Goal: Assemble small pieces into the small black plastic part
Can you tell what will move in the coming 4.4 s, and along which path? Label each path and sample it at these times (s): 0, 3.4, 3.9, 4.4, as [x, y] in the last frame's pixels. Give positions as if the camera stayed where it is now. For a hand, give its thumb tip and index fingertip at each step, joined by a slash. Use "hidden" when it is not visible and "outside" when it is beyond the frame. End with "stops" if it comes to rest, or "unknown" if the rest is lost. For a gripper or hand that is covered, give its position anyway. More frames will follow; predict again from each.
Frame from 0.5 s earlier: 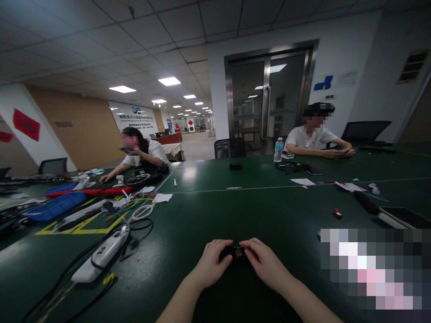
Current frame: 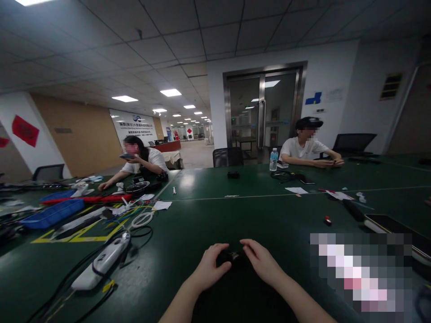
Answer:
smartphone with lit screen: [354, 278] [148, 266] stops
left hand: [228, 265]/[227, 246] [143, 255]/[147, 252] unknown

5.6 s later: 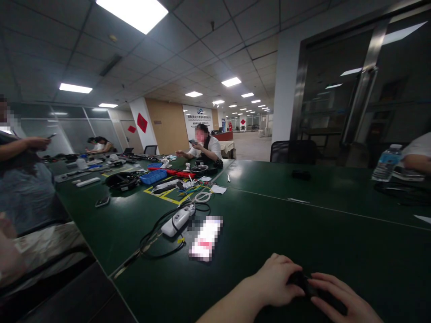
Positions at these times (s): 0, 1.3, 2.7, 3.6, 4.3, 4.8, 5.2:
tiny metal and black insert: hidden hidden [348, 266] [388, 268] [394, 270] [389, 270] [367, 264]
right hand: [316, 300]/[307, 285] [317, 299]/[305, 284] [355, 273]/[349, 259] [397, 271]/[390, 265] [404, 273]/[393, 268] [399, 271]/[387, 266] [377, 270]/[372, 263]

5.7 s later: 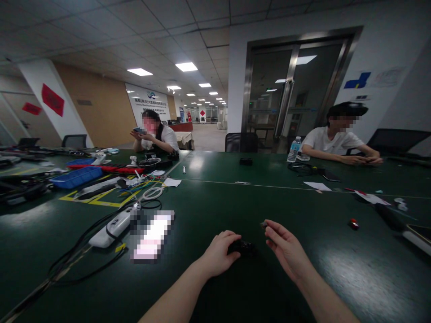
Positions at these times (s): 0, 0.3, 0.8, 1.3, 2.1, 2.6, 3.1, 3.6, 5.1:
tiny metal and black insert: [263, 224] [253, 233] [245, 245] [244, 248] hidden hidden [244, 248] [242, 248] hidden
left hand: [238, 256]/[243, 238] [238, 256]/[243, 238] [238, 256]/[243, 238] [238, 256]/[243, 239] [238, 256]/[243, 238] [238, 256]/[244, 238] [237, 255]/[242, 238] [236, 254]/[242, 237] [234, 247]/[240, 235]
right hand: [267, 227]/[266, 221] [256, 238]/[254, 229] [248, 250]/[244, 243] [247, 254]/[242, 247] [248, 255]/[241, 248] [246, 257]/[242, 250] [249, 249]/[245, 242] [248, 251]/[247, 236] [247, 252]/[241, 241]

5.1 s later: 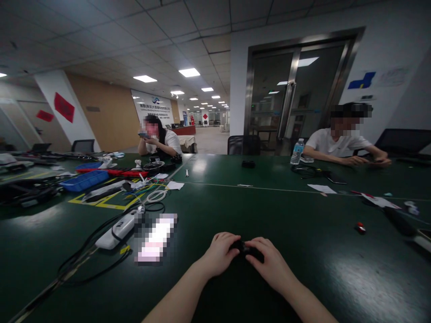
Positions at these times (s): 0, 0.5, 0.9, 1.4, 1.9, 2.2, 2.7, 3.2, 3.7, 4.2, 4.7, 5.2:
tiny metal and black insert: hidden [247, 251] [246, 250] [246, 251] [246, 252] [247, 250] [249, 245] [251, 241] [267, 226] [285, 219] [295, 221] [296, 222]
right hand: [249, 256]/[243, 245] [248, 256]/[243, 246] [248, 256]/[242, 248] [247, 257]/[242, 248] [248, 259]/[241, 249] [248, 258]/[241, 249] [248, 256]/[242, 246] [255, 248]/[250, 236] [269, 232]/[268, 223] [288, 222]/[288, 216] [299, 220]/[293, 215] [299, 219]/[295, 217]

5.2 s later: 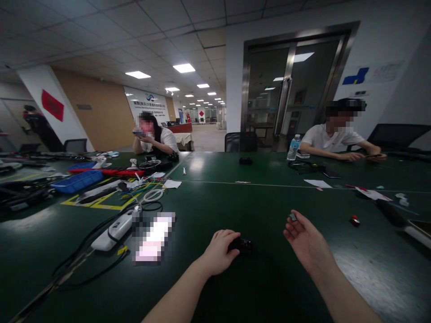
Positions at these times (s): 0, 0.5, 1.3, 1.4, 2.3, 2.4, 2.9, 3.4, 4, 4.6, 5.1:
tiny metal and black insert: [293, 217] [289, 216] [284, 215] [283, 215] [279, 215] [278, 215] [276, 216] [262, 225] [246, 241] hidden hidden
right hand: [296, 214]/[293, 212] [291, 216]/[291, 212] [285, 218]/[286, 212] [285, 218]/[285, 213] [280, 219]/[281, 214] [280, 220]/[281, 215] [280, 221]/[279, 214] [265, 228]/[264, 221] [250, 246]/[246, 238] [247, 252]/[241, 245] [247, 252]/[240, 246]

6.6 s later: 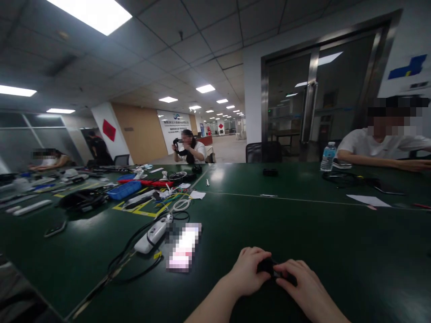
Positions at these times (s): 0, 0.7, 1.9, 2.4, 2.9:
right hand: [278, 279]/[272, 272] [277, 273]/[271, 271] [283, 276]/[277, 256] [284, 281]/[277, 259] [281, 275]/[273, 268]

